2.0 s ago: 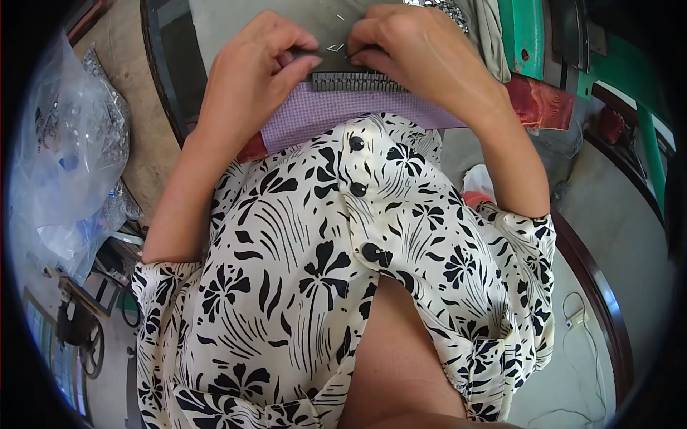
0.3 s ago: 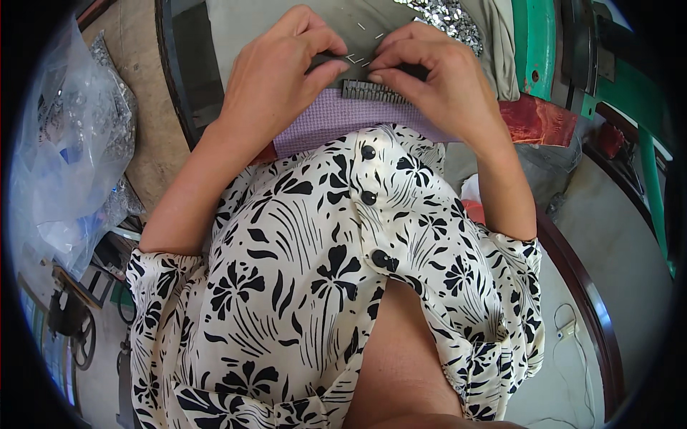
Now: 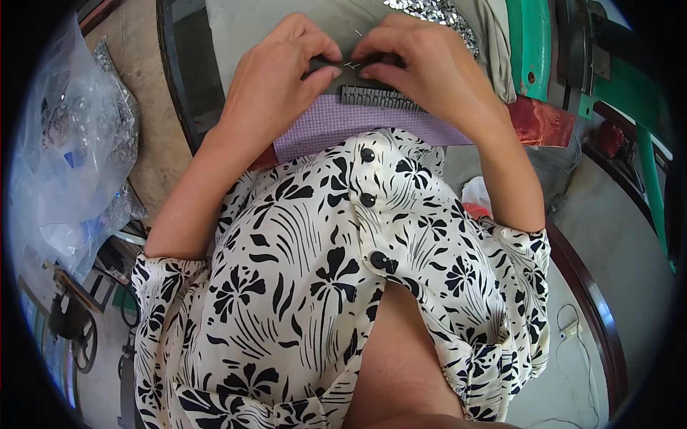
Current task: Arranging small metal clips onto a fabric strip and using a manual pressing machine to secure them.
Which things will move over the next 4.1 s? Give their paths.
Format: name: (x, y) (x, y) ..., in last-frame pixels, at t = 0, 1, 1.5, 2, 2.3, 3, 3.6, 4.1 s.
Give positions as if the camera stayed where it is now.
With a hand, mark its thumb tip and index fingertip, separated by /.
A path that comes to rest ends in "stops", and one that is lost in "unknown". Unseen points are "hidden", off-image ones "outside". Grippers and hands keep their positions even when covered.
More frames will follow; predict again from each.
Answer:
left hand: (328, 72)/(325, 57) (317, 54)/(313, 50) (320, 54)/(322, 43) (321, 55)/(332, 41) (321, 53)/(332, 41) (379, 37)/outside (339, 46)/(342, 31) (316, 33)/(319, 19)
right hand: (371, 69)/(366, 55) (415, 48)/(407, 39) (367, 82)/(370, 72) (365, 93)/(370, 79) (372, 85)/(376, 71) (421, 61)/(413, 45) (389, 91)/(391, 83) (394, 81)/(396, 68)

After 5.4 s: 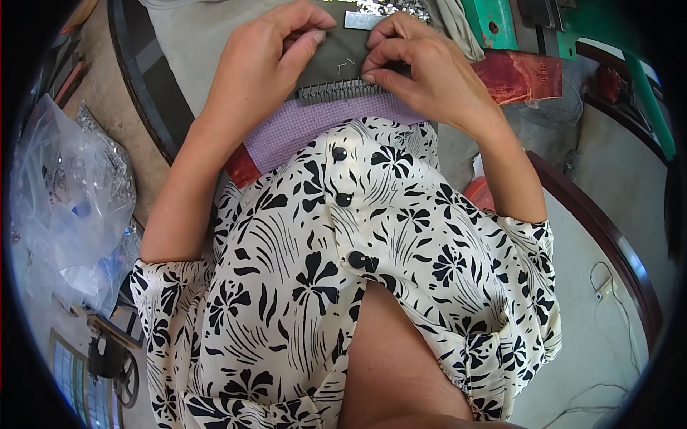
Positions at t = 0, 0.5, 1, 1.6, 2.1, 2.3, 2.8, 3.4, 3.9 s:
flat gray metal strip: (367, 20) (367, 20) (367, 20) (367, 20) (384, 25) (385, 25) (394, 22) (416, 49) (414, 52)
left hand: (312, 38)/(318, 27) (383, 24)/outside (313, 42)/outside (253, 75)/(250, 54) (296, 114)/(288, 90) (298, 113)/(290, 93) (299, 113)/(293, 97) (298, 113)/(291, 97) (293, 110)/(287, 92)
right hand: (372, 74)/(373, 66) (377, 30)/(372, 22) (390, 57)/(392, 51) (385, 73)/(384, 64) (414, 44)/(408, 20) (410, 40)/(405, 16) (420, 37)/(420, 16) (438, 65)/(443, 47) (437, 69)/(441, 47)

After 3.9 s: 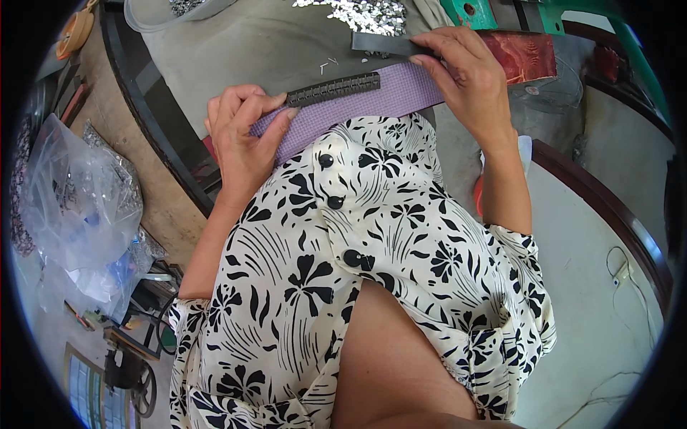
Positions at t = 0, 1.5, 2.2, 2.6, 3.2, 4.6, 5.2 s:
dark slotted metal jig bar: (333, 89) hidden (313, 88) (328, 104) (372, 70) (309, 91) (296, 93)
flat gray metal strip: (391, 45) (322, 92) (319, 94) (329, 101) (363, 64) (314, 102) (304, 104)
left hand: (285, 115)/(277, 99) (287, 102)/(273, 108) (286, 105)/(275, 110) (291, 125)/(290, 102) (299, 77)/(312, 53) (270, 120)/(273, 106) (266, 114)/(273, 102)
right hand: (419, 59)/(419, 37) (356, 97)/(350, 77) (367, 86)/(365, 64) (374, 103)/(369, 82) (402, 82)/(406, 58) (359, 94)/(362, 74) (344, 107)/(331, 87)

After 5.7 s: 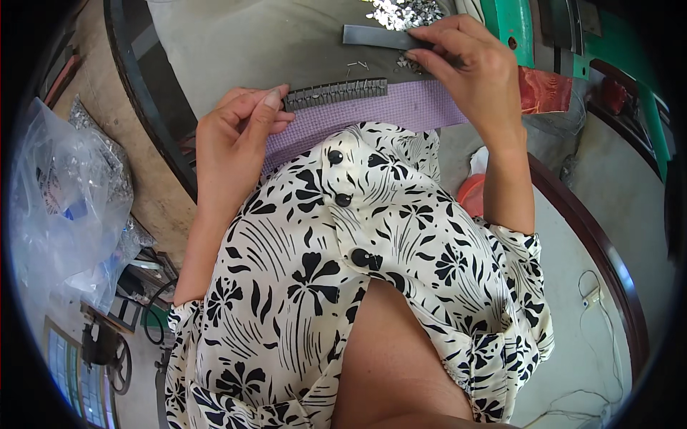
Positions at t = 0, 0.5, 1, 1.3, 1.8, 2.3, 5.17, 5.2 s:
flat gray metal strip: (386, 38) (367, 35) (367, 35) (367, 35) (367, 35) (367, 35) (379, 41) (372, 51)
left hand: (273, 94)/(285, 103) (277, 97)/(286, 93) (297, 96)/(272, 78) (307, 96)/(269, 77) (310, 95)/(270, 74) (286, 99)/(266, 82) (265, 98)/(264, 104) (264, 97)/(263, 104)
right hand: (415, 52)/(412, 28) (365, 81)/(369, 70) (371, 72)/(373, 64) (370, 79)/(375, 70) (371, 80)/(376, 71) (372, 79)/(381, 68) (414, 58)/(416, 40) (411, 65)/(413, 47)

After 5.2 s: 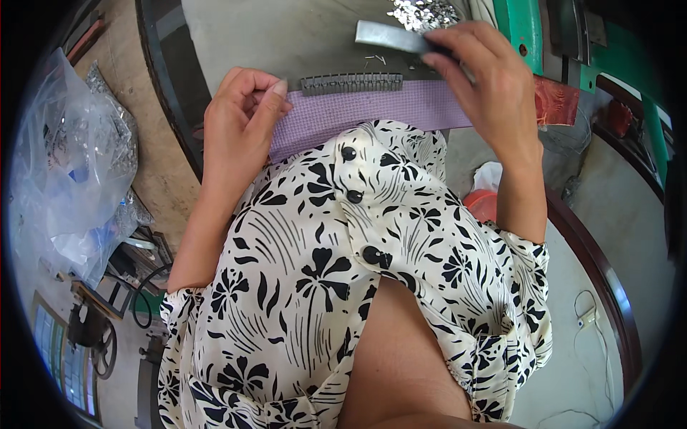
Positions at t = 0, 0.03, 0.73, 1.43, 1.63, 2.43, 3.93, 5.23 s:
dark slotted metal jig bar: (351, 83) (351, 83) (343, 77) (352, 85) (358, 100) (360, 99) (464, 58) (557, 39)
flat gray metal strip: (399, 39) (392, 47) (343, 86) (352, 91) (359, 96) (360, 95) (470, 55) (566, 40)
left hand: (282, 85)/(279, 91) (280, 84)/(278, 92) (303, 88)/(286, 95) (307, 100)/(293, 89) (319, 108)/(323, 86) (316, 110)/(325, 90) (413, 33)/(441, 16) (524, 20)/(567, 31)
right hand: (431, 59)/(434, 41) (428, 65)/(431, 47) (379, 99)/(376, 77) (399, 93)/(405, 76) (397, 107)/(401, 87) (434, 107)/(435, 95) (485, 93)/(501, 71) (558, 74)/(567, 58)

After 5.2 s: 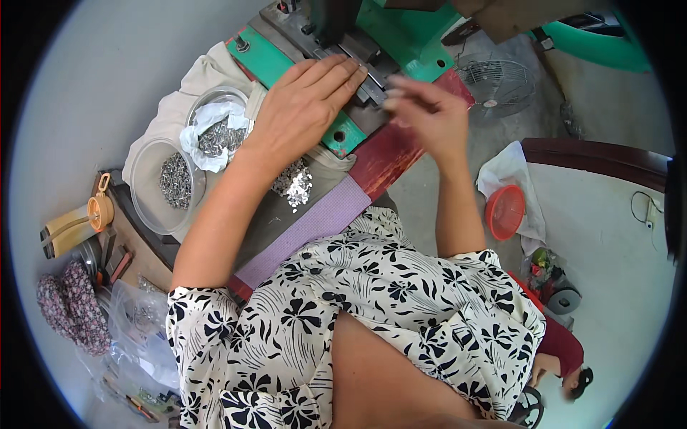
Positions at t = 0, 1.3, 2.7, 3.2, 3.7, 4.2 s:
green press handwheel: (596, 46) (596, 46) (617, 71) (625, 70) (615, 68) (607, 68)
left hand: (331, 99)/(362, 67) (338, 104)/(341, 66) (342, 71)/(301, 27) (345, 72)/(302, 26) (349, 74)/(297, 26) (347, 95)/(305, 46)
right hand: (387, 103)/(388, 79) (488, 54)/(503, 40) unknown

